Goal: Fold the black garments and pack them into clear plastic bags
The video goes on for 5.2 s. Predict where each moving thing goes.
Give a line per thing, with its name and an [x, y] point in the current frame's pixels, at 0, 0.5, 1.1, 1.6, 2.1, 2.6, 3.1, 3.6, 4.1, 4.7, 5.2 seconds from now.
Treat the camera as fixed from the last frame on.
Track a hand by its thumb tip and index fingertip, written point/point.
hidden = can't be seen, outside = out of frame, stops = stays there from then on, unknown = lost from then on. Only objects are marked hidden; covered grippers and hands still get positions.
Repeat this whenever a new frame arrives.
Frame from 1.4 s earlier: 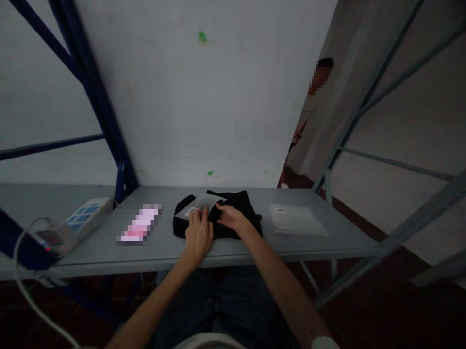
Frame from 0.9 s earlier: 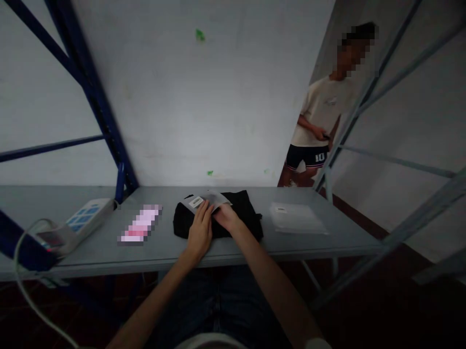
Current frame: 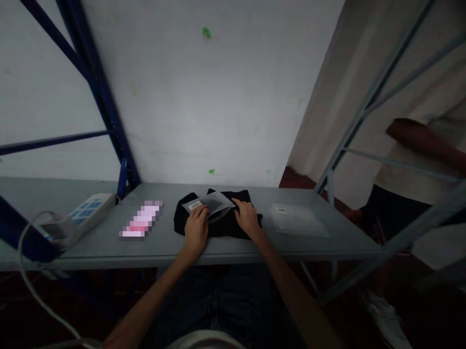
clear plastic bag with label: [210, 205] [211, 208] [212, 209] [221, 208] [217, 212] [222, 203] [224, 200] [222, 195] stops
black garment: [213, 207] [213, 210] [214, 211] [221, 209] [219, 213] [223, 203] [225, 201] [224, 196] stops
left hand: [206, 217]/[212, 214] [223, 222]/[224, 209] [213, 224]/[219, 222] [194, 216]/[195, 215] [194, 213]/[191, 213] [200, 203]/[198, 201] [205, 201]/[204, 202] [203, 197]/[202, 198] [214, 232]/[216, 217] stops
right hand: [237, 211]/[233, 200] [234, 217]/[229, 216] [235, 218]/[232, 219] [248, 211]/[245, 213] [240, 215]/[239, 219] [243, 204]/[242, 203] [244, 199]/[242, 199] [244, 192]/[241, 190] [226, 234]/[225, 217] stops

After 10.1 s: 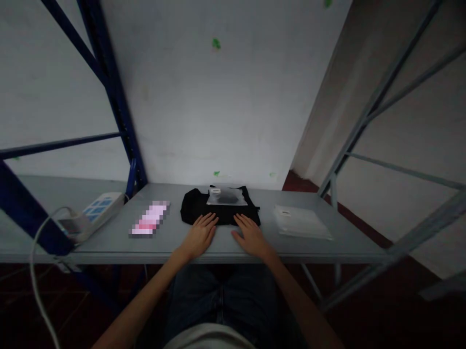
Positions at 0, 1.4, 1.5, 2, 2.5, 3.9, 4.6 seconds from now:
clear plastic bag with label: [226, 197] [226, 197] [226, 197] [226, 197] [226, 197] [227, 199] [270, 188]
black garment: [228, 198] [228, 198] [228, 198] [228, 198] [228, 198] [228, 200] [271, 188]
right hand: [233, 231]/[234, 216] [233, 232]/[233, 216] [232, 232]/[233, 216] [233, 231]/[233, 216] [233, 231]/[233, 218] [228, 205]/[222, 194] [276, 191]/[270, 185]

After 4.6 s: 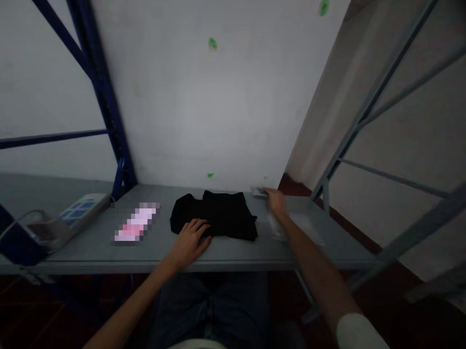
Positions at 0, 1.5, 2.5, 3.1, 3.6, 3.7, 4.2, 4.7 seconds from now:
left hand: [209, 236]/[211, 227] [210, 236]/[209, 231] [206, 195]/[206, 192] [203, 211]/[206, 207] [196, 215]/[202, 213] [189, 203]/[191, 199] [183, 198]/[183, 197] [168, 224]/[183, 217]
right hand: [269, 195]/[264, 188] [239, 198]/[239, 193] [244, 197]/[240, 193] [254, 218]/[247, 215] [253, 221]/[250, 217] [252, 221]/[250, 218] [251, 225]/[250, 219] [256, 241]/[251, 231]

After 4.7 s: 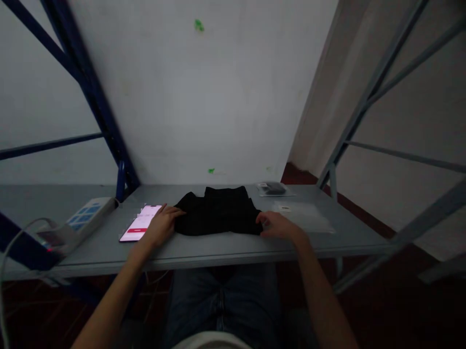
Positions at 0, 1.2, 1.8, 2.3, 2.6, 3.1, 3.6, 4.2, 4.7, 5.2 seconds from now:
black garment: [221, 216] [219, 217] [218, 215] [212, 213] [213, 209] [213, 209] [212, 207] [213, 206] [216, 203] [232, 198]
left hand: [173, 222]/[187, 214] [178, 226]/[180, 226] [181, 209]/[180, 213] [181, 206]/[173, 203] [179, 207]/[174, 204] [177, 204]/[177, 202] [178, 204]/[176, 199] [184, 204]/[179, 199] [189, 197]/[183, 191] [225, 193]/[221, 184]
right hand: [263, 234]/[257, 224] [263, 226]/[259, 224] [255, 204]/[254, 207] [230, 201]/[230, 192] [191, 217]/[204, 198] [198, 208]/[202, 198] [197, 209]/[198, 205] [196, 203]/[197, 197] [204, 200]/[204, 194] [242, 189]/[238, 188]

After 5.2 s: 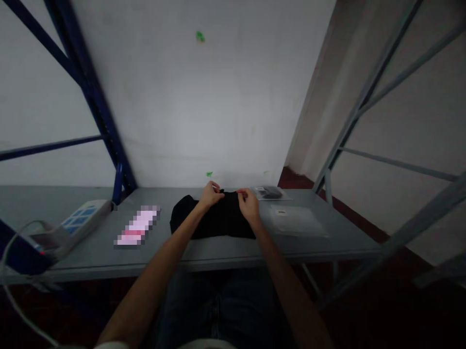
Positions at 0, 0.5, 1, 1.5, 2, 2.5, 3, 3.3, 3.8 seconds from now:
black garment: [230, 202] [227, 206] [219, 213] [217, 210] [236, 215] [231, 216] [223, 219] stops
right hand: [240, 193]/[236, 192] [235, 206]/[231, 204] [228, 209]/[225, 207] [230, 211]/[222, 207] [247, 209]/[245, 211] [241, 212]/[241, 209] [235, 218]/[234, 213] [233, 222]/[232, 215] [289, 237]/[285, 229]

